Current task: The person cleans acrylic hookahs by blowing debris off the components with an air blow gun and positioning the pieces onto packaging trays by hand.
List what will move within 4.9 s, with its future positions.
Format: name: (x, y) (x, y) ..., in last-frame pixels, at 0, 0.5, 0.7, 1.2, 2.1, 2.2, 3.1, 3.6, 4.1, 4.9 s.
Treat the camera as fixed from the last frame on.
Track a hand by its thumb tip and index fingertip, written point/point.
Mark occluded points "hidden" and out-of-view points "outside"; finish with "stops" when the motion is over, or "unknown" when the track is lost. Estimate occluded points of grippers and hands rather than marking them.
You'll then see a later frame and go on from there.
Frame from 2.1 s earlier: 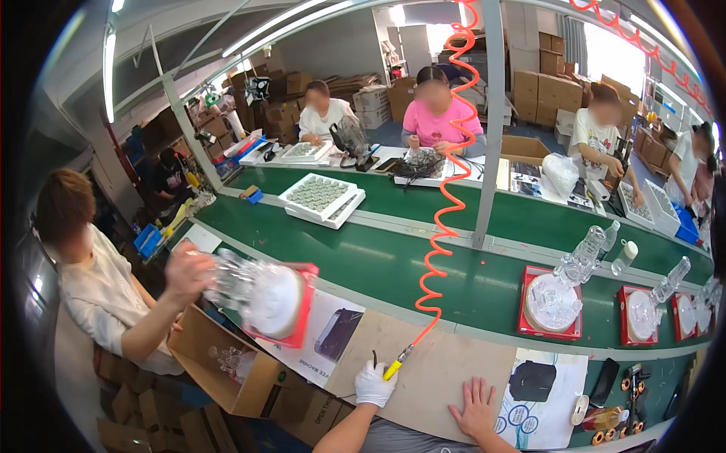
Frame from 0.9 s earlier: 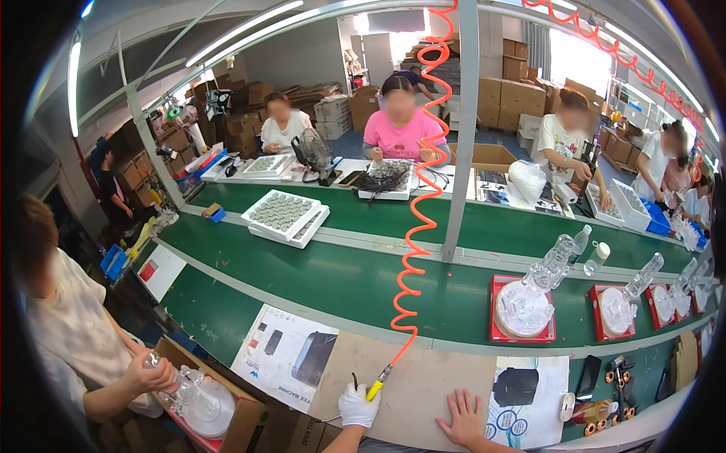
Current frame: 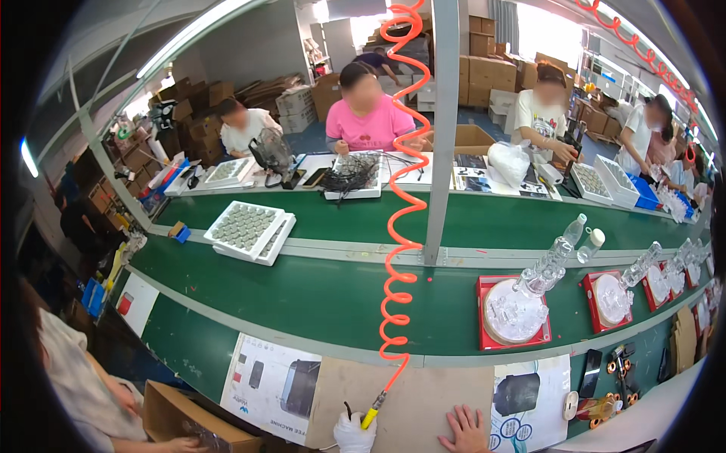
yellow air blow gun: (370, 417) (368, 420) (370, 421) (370, 415) (376, 419) (378, 418) (382, 423) (379, 423) (380, 425) (386, 426)
clear acrylic hookah on red square base: (517, 306) (517, 306) (517, 306) (517, 306) (517, 306) (517, 306) (517, 306) (517, 306) (517, 306) (508, 328)
left hand: (373, 416)/(362, 417) (372, 417)/(360, 420) (374, 418)/(362, 421) (376, 417)/(363, 417) (386, 426)/(372, 428) (387, 425)/(372, 428) (388, 427)/(373, 432) (388, 427)/(371, 432) (388, 429)/(373, 434) (393, 430)/(379, 432)

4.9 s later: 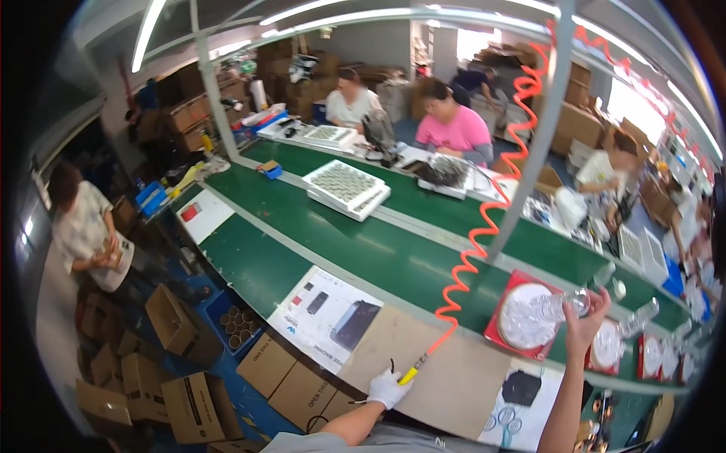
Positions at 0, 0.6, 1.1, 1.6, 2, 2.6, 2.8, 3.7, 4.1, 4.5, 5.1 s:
yellow air blow gun: (408, 376) (396, 368) (393, 367) (393, 368) (392, 368) stops
clear acrylic hookah on red square base: (533, 314) (487, 377) stops
left hand: (413, 381)/(399, 381) (403, 373)/(387, 373) (401, 373)/(384, 372) (401, 374)/(384, 374) (401, 374)/(384, 374) (401, 374)/(385, 374) (400, 373)/(384, 374) stops
right hand: (567, 306)/(598, 285) (529, 376)/(551, 362) (484, 422)/(489, 425) (483, 420)/(484, 425) (485, 420)/(486, 423) (488, 424)/(493, 419) (484, 425)/(486, 421) (507, 396)/(502, 398) (497, 395)/(497, 399) (500, 408)/(498, 410) (492, 409)/(497, 405)

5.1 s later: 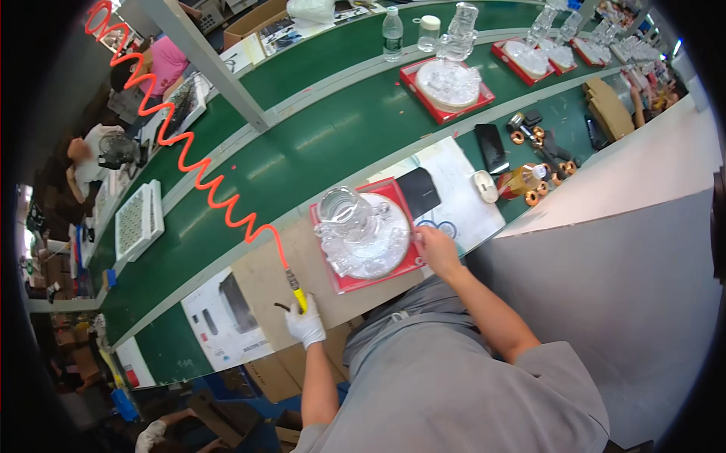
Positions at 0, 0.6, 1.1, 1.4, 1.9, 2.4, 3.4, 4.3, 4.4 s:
yellow air blow gun: (299, 298) (306, 281) (304, 276) (320, 277) (317, 281) (320, 283) (328, 290) (321, 290) (320, 294)
left hand: (309, 296)/(302, 306) (318, 286)/(316, 291) (317, 283)/(311, 288) (329, 280)/(320, 286) (329, 284)/(318, 288) (332, 285)/(322, 291) (339, 292)/(329, 297) (335, 291)/(325, 295) (333, 295)/(324, 299)
right hand: (416, 240)/(417, 232) (472, 215)/(473, 217) unknown

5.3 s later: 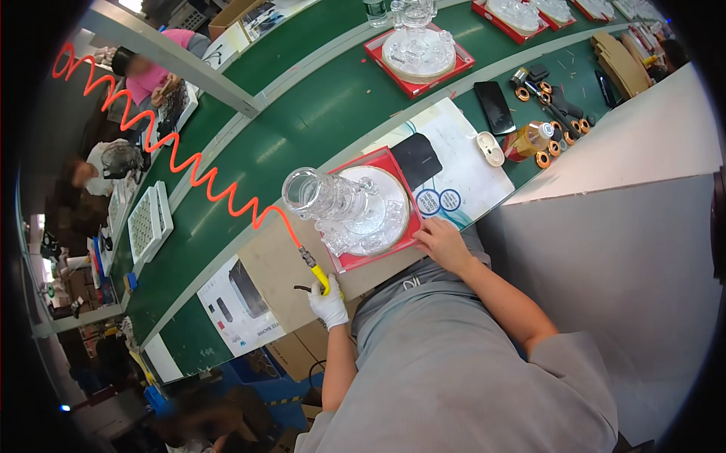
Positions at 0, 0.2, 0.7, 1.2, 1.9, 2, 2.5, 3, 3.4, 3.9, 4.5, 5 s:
right hand: (418, 246)/(419, 236) (420, 248)/(420, 241) (447, 228)/(448, 227) (492, 247)/(495, 248) (434, 230)/(446, 232) (453, 234)/(462, 235) (499, 280)/(504, 277) (403, 169)/(410, 167) (406, 164)/(412, 163) (401, 163)/(408, 157) (397, 167)/(400, 164) (410, 181)/(417, 179)

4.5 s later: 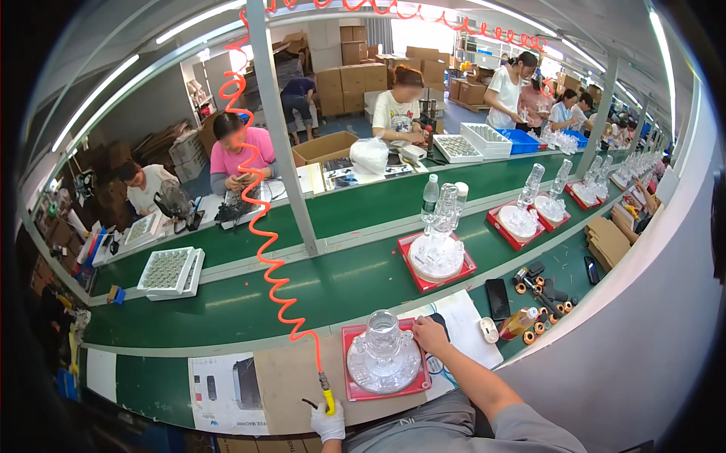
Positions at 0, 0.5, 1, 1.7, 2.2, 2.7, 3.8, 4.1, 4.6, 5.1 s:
yellow air blow gun: (329, 400) (327, 400) (326, 405) (326, 403) (325, 403) (325, 400) (353, 402) stops
left hand: (338, 402)/(329, 409) (336, 402)/(327, 407) (333, 405)/(326, 413) (335, 403)/(327, 410) (334, 404)/(326, 409) (334, 401)/(325, 406) (364, 409)/(354, 410) stops
right hand: (414, 333)/(417, 332) (423, 345)/(428, 345) (448, 360)/(448, 356) (415, 332)/(420, 335) (414, 330)/(419, 334) (414, 333)/(417, 334) (419, 339)/(423, 338) (424, 333)/(426, 336) (411, 336)/(418, 334) (416, 340)/(421, 338)

